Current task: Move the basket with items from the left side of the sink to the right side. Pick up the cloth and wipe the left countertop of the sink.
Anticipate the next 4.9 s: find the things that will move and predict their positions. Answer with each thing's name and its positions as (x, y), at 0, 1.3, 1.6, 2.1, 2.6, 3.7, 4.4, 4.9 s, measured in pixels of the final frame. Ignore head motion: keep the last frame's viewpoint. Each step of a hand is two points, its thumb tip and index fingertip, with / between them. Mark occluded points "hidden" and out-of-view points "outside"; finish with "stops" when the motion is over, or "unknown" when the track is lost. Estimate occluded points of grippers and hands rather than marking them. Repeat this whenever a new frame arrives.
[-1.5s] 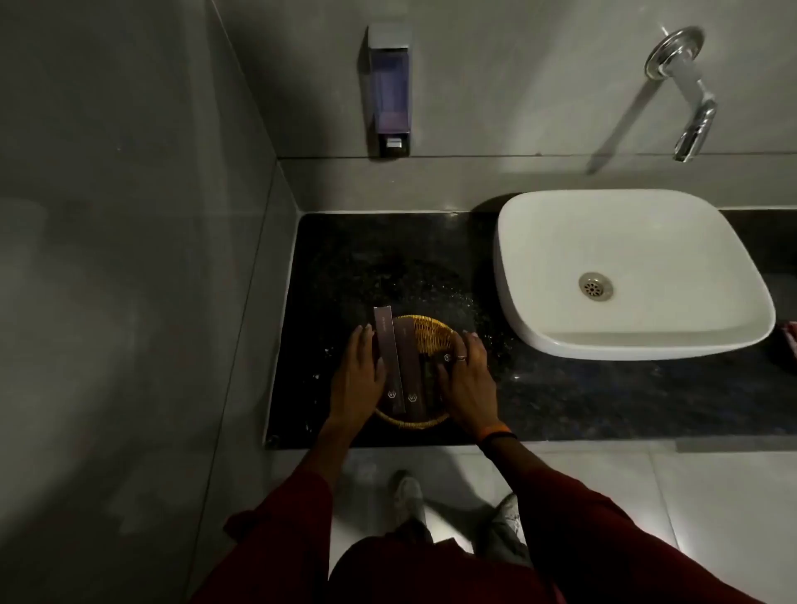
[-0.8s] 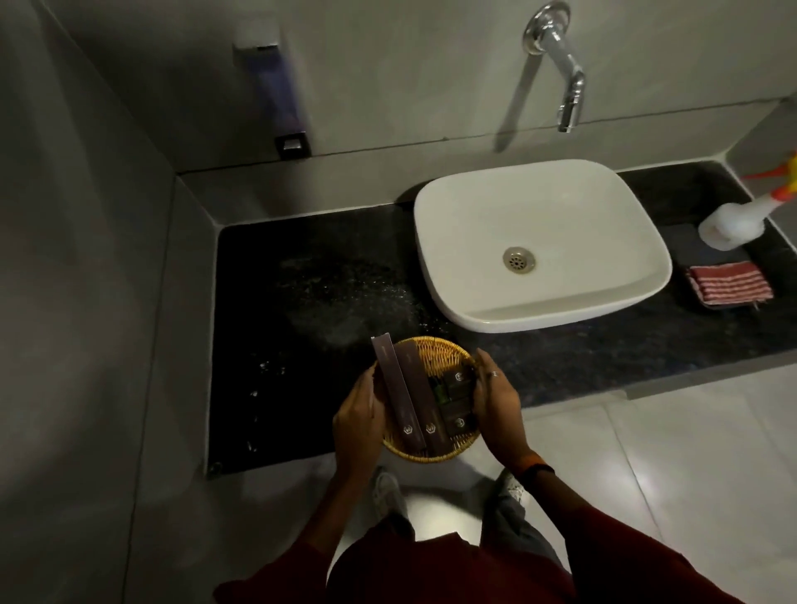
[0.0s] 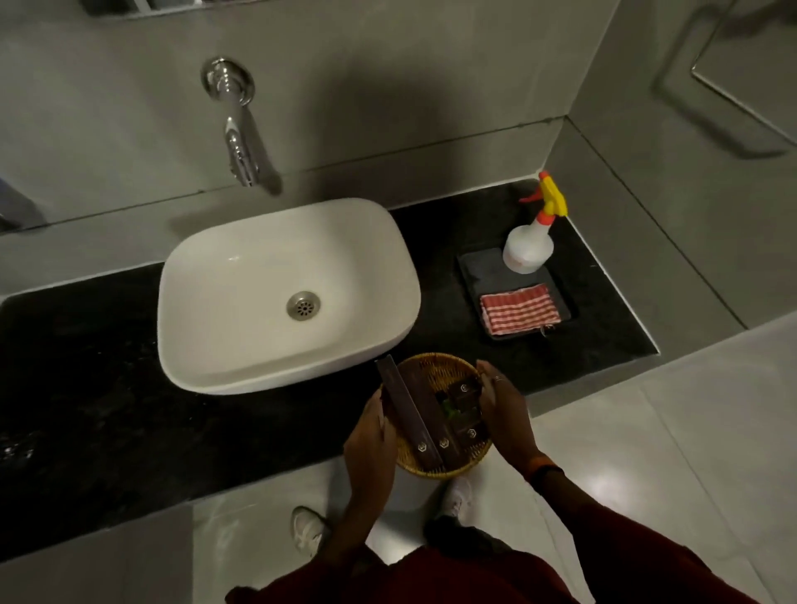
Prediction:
red and white checked cloth: (519, 310) (513, 313) (510, 306) (333, 377) (204, 442) (168, 346) (142, 352) (90, 381)
left hand: (385, 410)/(380, 388) (517, 299)/(511, 306) (502, 297)/(499, 305) (309, 383)/(308, 374) (155, 468)/(159, 434) (129, 465)/(109, 432) (112, 360)/(111, 324) (76, 375)/(61, 350)
right hand: (484, 386)/(479, 363) (526, 311)/(528, 294) (520, 293)/(514, 290) (335, 377)/(320, 353) (199, 458)/(200, 429) (118, 377)/(135, 338) (152, 415)/(171, 380) (152, 415)/(167, 378)

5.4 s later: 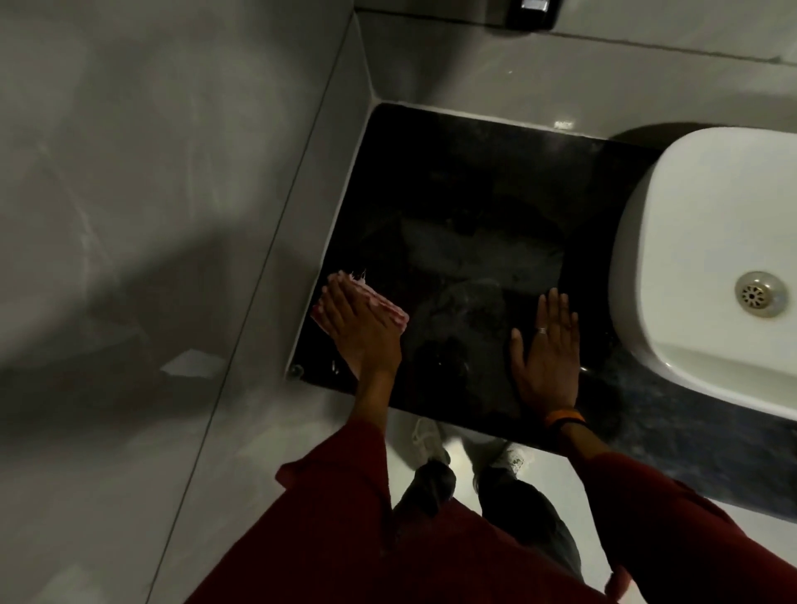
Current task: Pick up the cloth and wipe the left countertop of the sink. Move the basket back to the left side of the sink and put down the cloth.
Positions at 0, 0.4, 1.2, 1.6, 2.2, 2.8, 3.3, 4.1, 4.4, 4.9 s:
red and white checked cloth: (367, 305) (353, 363) (356, 373) (421, 413) (511, 382) (488, 336) (487, 236) (491, 241) stops
left hand: (367, 306)/(337, 284) (355, 357)/(321, 344) (369, 294)/(374, 266) (379, 313)/(379, 277) (408, 328)/(405, 289) (467, 352)/(479, 315) (465, 250)/(472, 214) outside outside outside
right hand: (519, 332)/(549, 300) (520, 332)/(550, 300) (350, 409)/(332, 368) (440, 430)/(413, 415) (532, 371)/(518, 356) (507, 365)/(501, 335) (504, 261)/(497, 223) outside outside outside

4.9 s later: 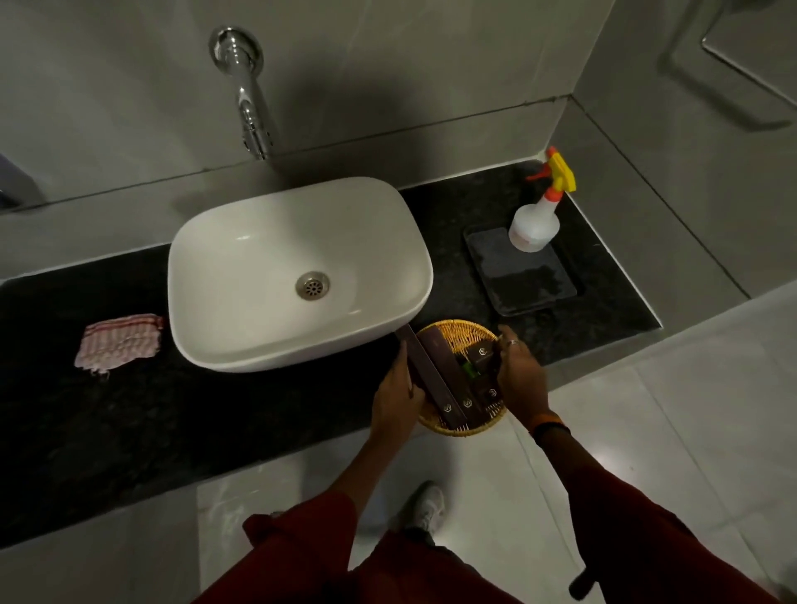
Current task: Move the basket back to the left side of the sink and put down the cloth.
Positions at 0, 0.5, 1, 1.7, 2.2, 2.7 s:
round wicker basket with toiletries: (457, 377) (283, 443) (124, 433) (111, 425) stops
red and white checked cloth: (120, 342) (120, 342) (120, 342) (120, 342) (97, 312) (325, 262)
left hand: (417, 384)/(402, 341) (214, 457)/(191, 414) (37, 452)/(25, 404) (40, 347)/(45, 335) (66, 320)/(76, 294) (298, 263)/(295, 235)
right hand: (502, 352)/(506, 330) (313, 409)/(310, 383) (145, 412)/(151, 381) (130, 333)/(150, 322) (101, 298)/(118, 291) (355, 247)/(351, 235)

